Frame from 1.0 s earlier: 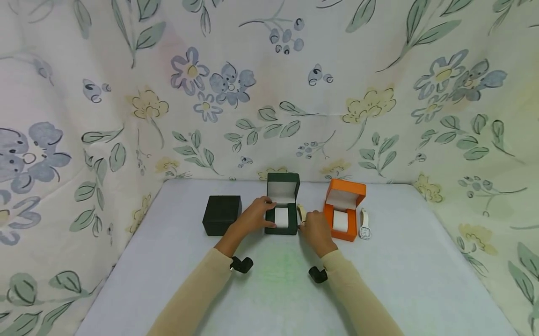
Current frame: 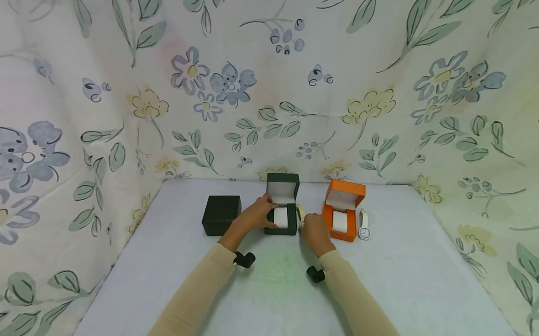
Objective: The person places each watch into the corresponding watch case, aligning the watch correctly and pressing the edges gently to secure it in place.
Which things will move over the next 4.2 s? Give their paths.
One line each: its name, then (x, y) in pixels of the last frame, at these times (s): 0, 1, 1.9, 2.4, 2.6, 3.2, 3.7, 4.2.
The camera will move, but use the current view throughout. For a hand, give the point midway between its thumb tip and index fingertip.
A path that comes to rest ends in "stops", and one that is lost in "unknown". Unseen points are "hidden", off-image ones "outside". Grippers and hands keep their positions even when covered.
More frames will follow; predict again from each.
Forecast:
right hand: (303, 228) (304, 210) (302, 205) (298, 206) (296, 207) (290, 211) stops

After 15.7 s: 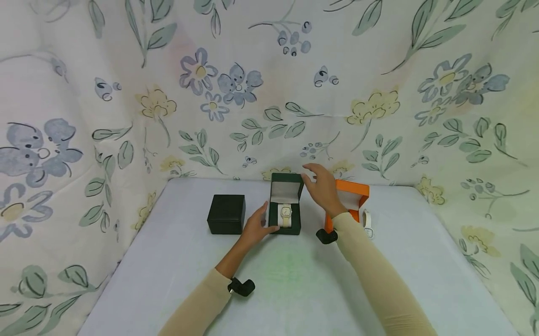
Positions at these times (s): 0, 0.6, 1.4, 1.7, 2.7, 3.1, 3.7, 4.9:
right hand: (301, 170) (293, 170) (290, 177) (291, 180) (291, 186) (291, 190) (290, 200) (289, 217)

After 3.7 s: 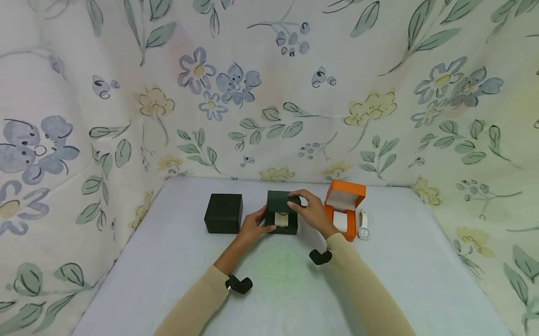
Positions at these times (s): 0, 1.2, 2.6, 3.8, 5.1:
left hand: (270, 216) (272, 216) (286, 208) (331, 215) (339, 219)
right hand: (288, 200) (287, 216) (321, 211) (377, 219) (368, 234)

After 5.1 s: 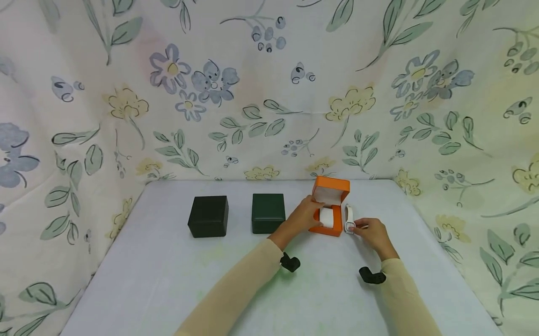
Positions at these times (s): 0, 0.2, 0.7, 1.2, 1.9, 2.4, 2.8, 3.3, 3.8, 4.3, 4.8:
white wristwatch: (349, 222) (349, 222) (349, 222) (349, 222) (354, 217) (349, 212) (336, 210) (318, 210) (305, 212) (299, 211) (295, 209)
white watch cushion: (327, 217) (326, 216) (327, 217) (327, 216) (330, 214) (324, 211) (313, 210) (301, 213) (293, 213) (290, 213) (286, 209)
left hand: (325, 215) (325, 218) (324, 221) (325, 217) (329, 214) (323, 210) (311, 209) (297, 211) (290, 213) (286, 212) (283, 209)
right hand: (353, 229) (352, 229) (352, 229) (352, 230) (355, 220) (350, 214) (339, 209) (321, 208) (308, 209) (302, 207) (296, 209)

